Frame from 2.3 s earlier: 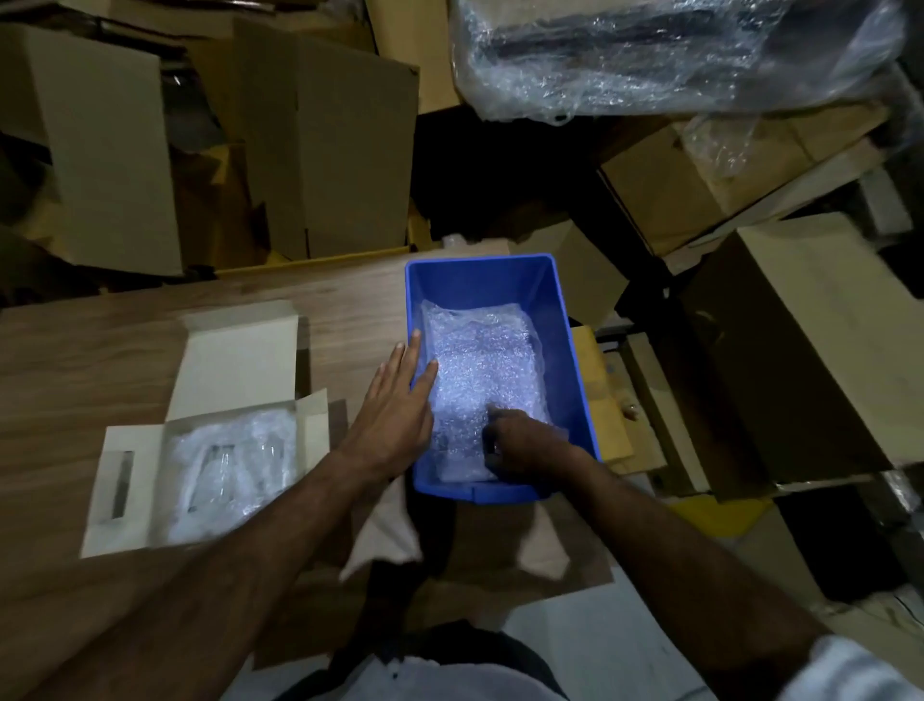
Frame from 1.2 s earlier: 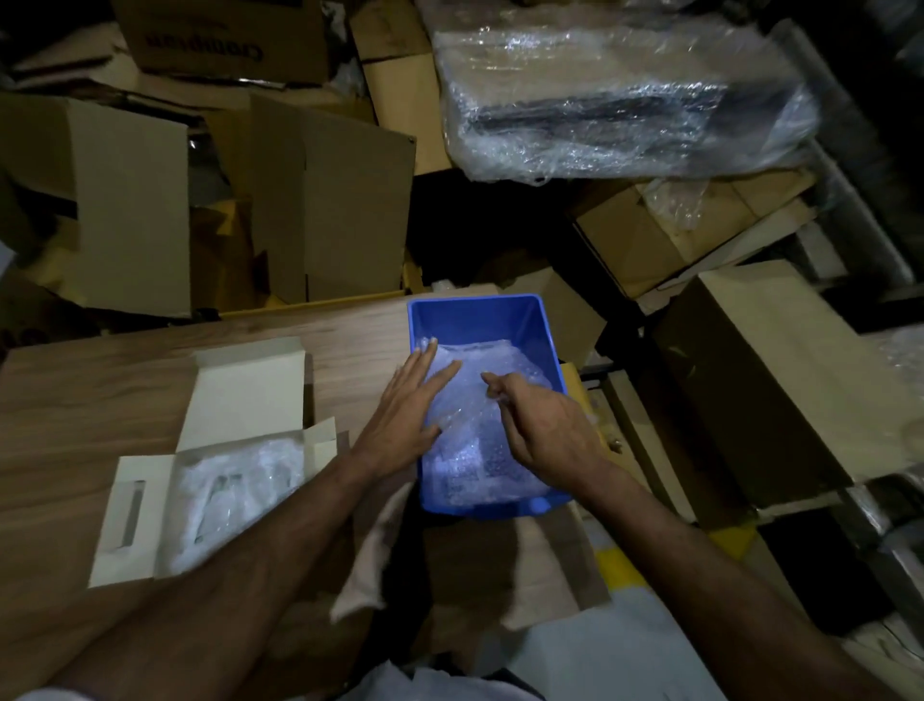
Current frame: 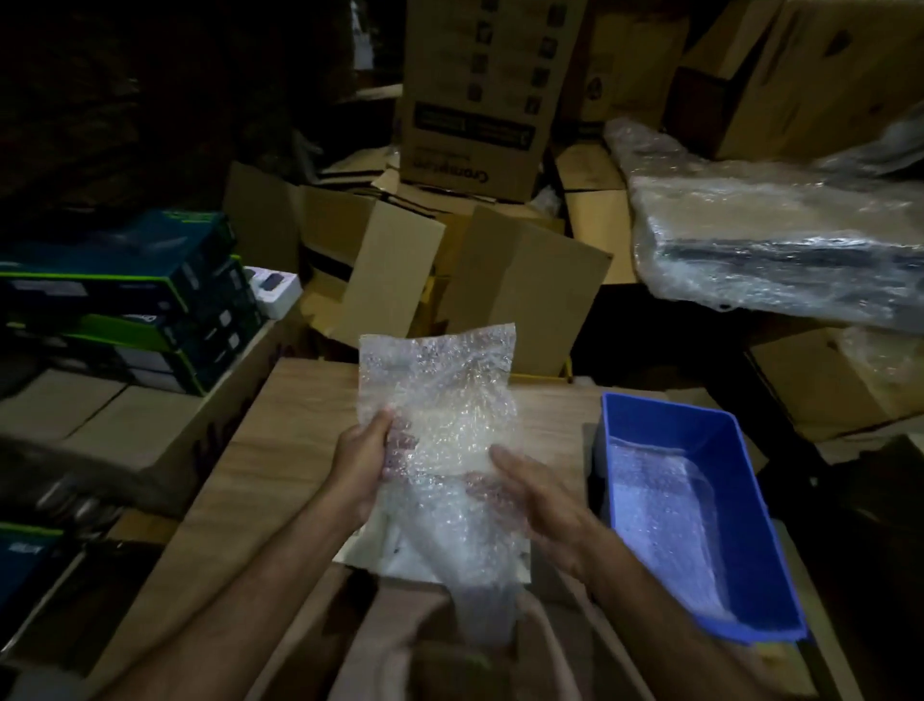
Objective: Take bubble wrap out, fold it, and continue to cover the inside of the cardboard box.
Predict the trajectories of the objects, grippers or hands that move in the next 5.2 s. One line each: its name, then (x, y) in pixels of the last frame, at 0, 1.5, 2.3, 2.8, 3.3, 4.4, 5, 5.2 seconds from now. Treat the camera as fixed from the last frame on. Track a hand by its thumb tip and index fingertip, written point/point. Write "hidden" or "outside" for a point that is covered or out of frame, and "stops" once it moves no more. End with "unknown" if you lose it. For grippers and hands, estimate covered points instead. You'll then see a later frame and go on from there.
clear bubble wrap sheet: (445, 460) (420, 498) (429, 501) (433, 493) (441, 509) (436, 522) stops
left hand: (392, 409)/(411, 427) (378, 472)/(379, 453) (386, 473)/(386, 462) (392, 479)/(396, 455) (388, 501)/(400, 494) (392, 565)/(429, 480) (420, 564)/(430, 478) (416, 564)/(429, 479)
right hand: (484, 452)/(480, 454) (462, 496)/(475, 467) (470, 466)/(464, 459) (474, 466)/(474, 449) (477, 493)/(475, 491) (475, 535)/(462, 480) (481, 561)/(463, 468) (486, 567)/(477, 502)

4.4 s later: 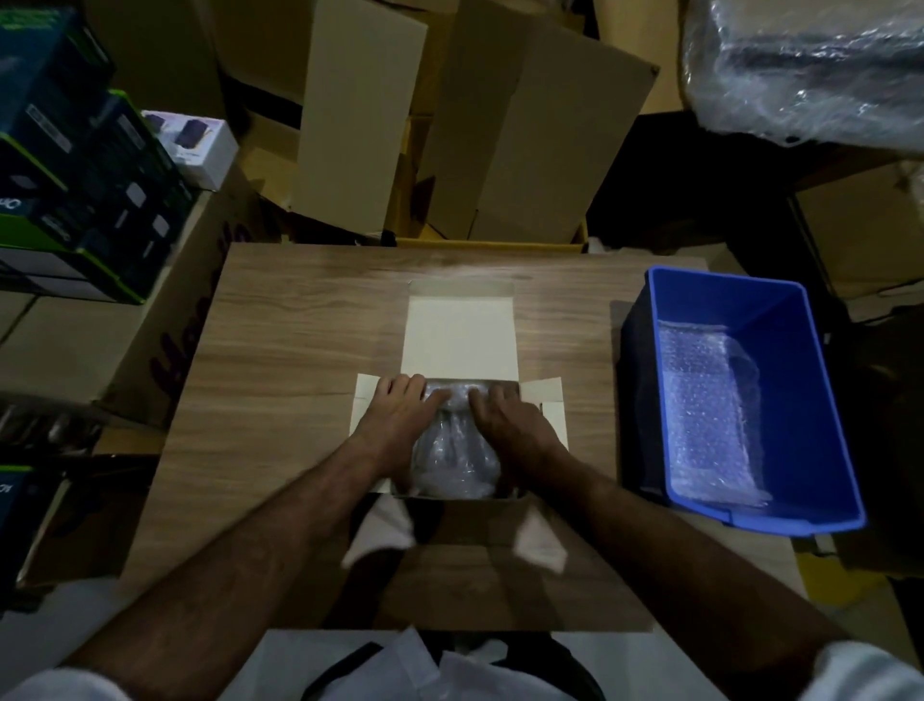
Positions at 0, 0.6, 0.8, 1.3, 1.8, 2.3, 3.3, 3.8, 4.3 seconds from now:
clear bubble wrap sheet: (710, 411) (710, 411) (710, 411) (710, 411) (710, 411) (692, 403) (793, 404) (575, 398) (485, 426)
left hand: (412, 485)/(442, 390) (444, 483)/(444, 388) (439, 481)/(442, 389) (464, 458)/(454, 385) (661, 424)/(656, 370) (687, 412)/(682, 363) (758, 387)/(792, 359) (546, 311)/(577, 349) (482, 455)/(463, 375)
right hand: (501, 447)/(482, 388) (512, 475)/(482, 375) (517, 479)/(499, 409) (495, 452)/(493, 377) (702, 425)/(729, 371) (704, 488)/(691, 458) (834, 435)/(901, 338) (635, 338)/(622, 344) (535, 440)/(531, 359)

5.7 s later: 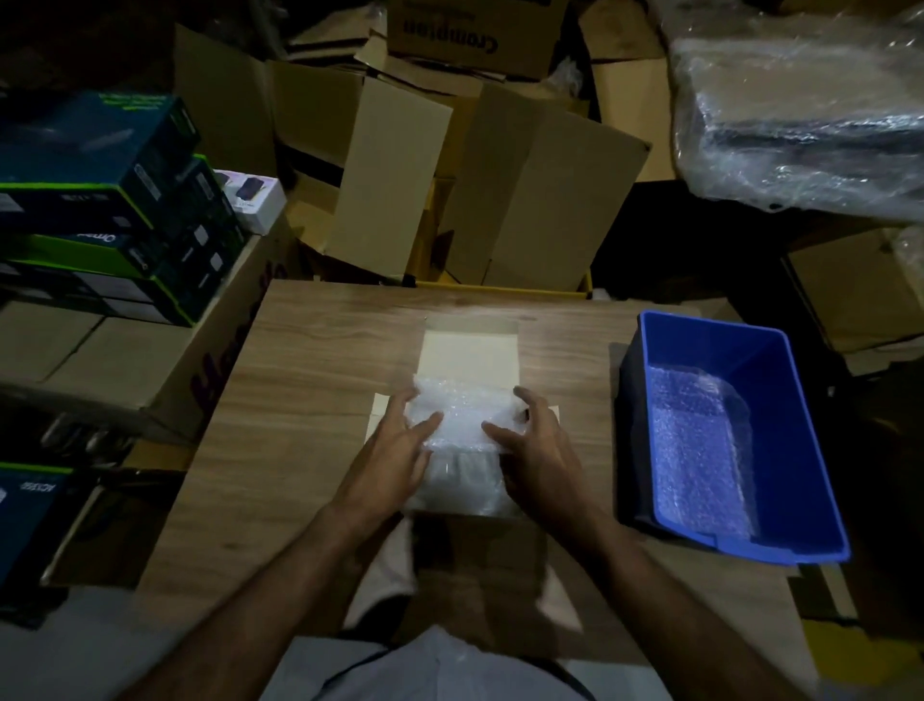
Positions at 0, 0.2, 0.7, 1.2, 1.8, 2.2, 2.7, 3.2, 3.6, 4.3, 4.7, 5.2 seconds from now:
clear bubble wrap sheet: (463, 419) (465, 453) (465, 453) (463, 453) (449, 453) (449, 453) (449, 453) (449, 453) (449, 453) hidden hidden hidden
clear bubble wrap sheet: (700, 451) (700, 451) (700, 451) (700, 451) (700, 451) (700, 451) (691, 435) (731, 417) (743, 413) (520, 418) (482, 442) (472, 448)
left hand: (430, 448)/(439, 407) (437, 500)/(436, 442) (438, 484)/(448, 419) (444, 458)/(445, 418) (532, 462)/(525, 400) (682, 454)/(670, 415) (669, 439)/(675, 398) (676, 464)/(688, 396) (688, 400)/(705, 363) (454, 343)/(472, 361) (410, 373)/(401, 355) (416, 450)/(416, 413)
right hand: (497, 451)/(489, 415) (490, 496)/(488, 449) (491, 483)/(482, 425) (476, 489)/(481, 423) (570, 461)/(572, 399) (703, 495)/(713, 426) (712, 503)/(710, 497) (737, 442)/(737, 439) (777, 408)/(771, 366) (599, 340)/(539, 371) (531, 414)/(574, 363) (531, 445)/(536, 455)

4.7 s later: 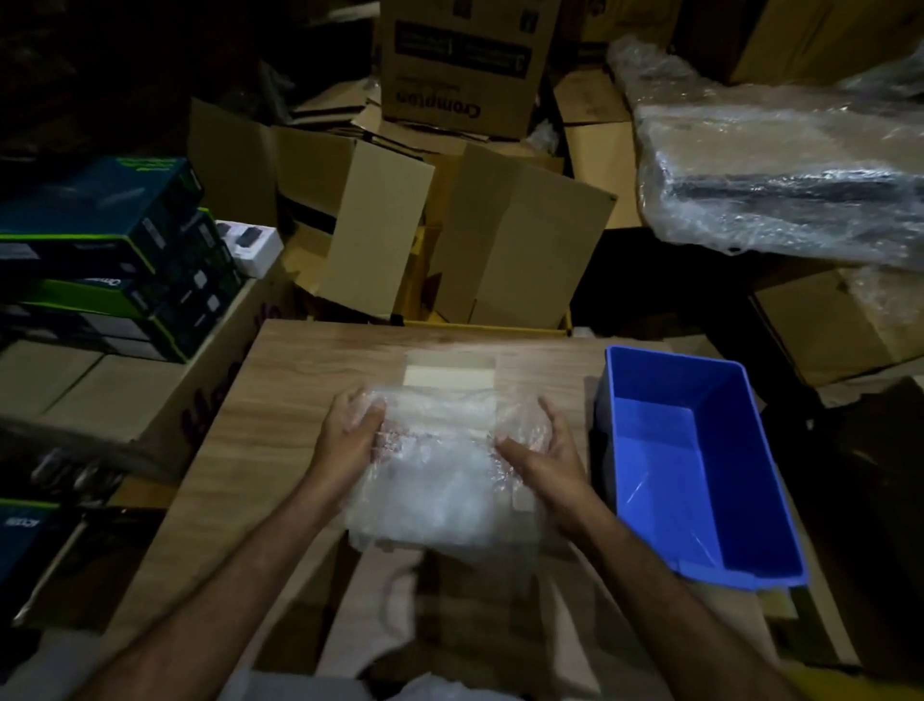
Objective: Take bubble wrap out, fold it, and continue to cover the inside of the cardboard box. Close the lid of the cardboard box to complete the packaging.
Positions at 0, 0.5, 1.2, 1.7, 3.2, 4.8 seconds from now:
clear bubble wrap sheet: (446, 465) (440, 470) (443, 483) (444, 483) (443, 484) (442, 492)
left hand: (382, 402)/(376, 385) (388, 476)/(389, 440) (400, 467)/(377, 409) (434, 499)/(414, 444) (426, 509)/(417, 442) (422, 503)/(416, 470)
right hand: (493, 439)/(536, 391) (496, 470)/(500, 479) (488, 480)/(512, 436) (466, 497)/(477, 454) (436, 516)/(470, 448) (447, 499)/(464, 461)

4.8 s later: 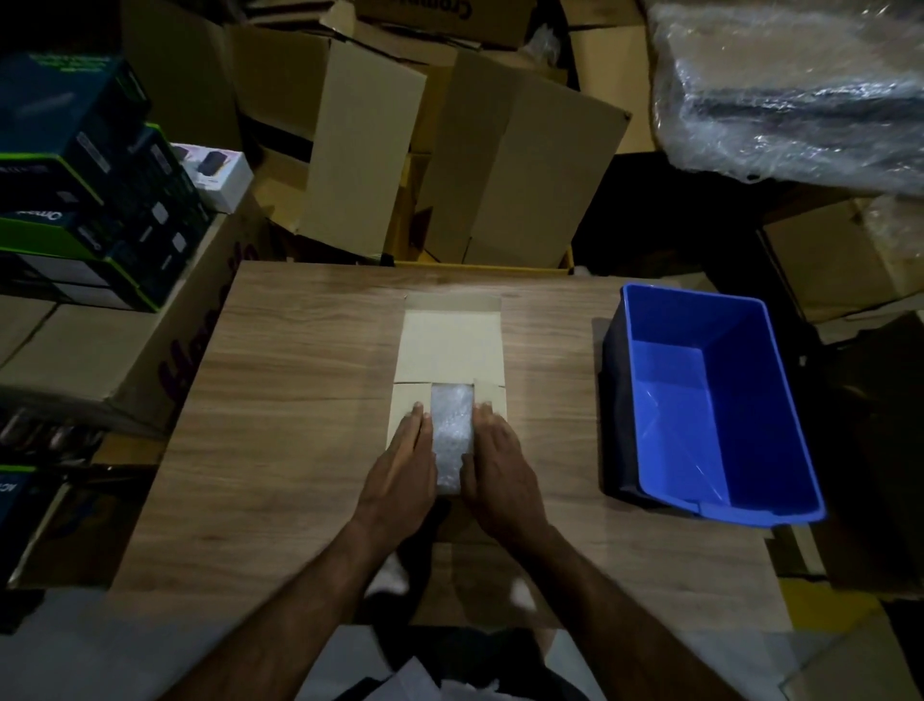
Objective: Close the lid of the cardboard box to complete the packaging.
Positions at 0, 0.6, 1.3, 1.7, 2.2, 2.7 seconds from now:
left hand: (434, 456)/(424, 422) (420, 403)/(426, 373) (420, 346)/(421, 299) (415, 452)/(418, 419) (411, 487)/(417, 470) (408, 497)/(413, 479)
right hand: (460, 451)/(476, 412) (472, 405)/(477, 359) (470, 366)/(491, 302) (470, 461)/(472, 420) (484, 496)/(479, 471) (479, 516)/(478, 484)

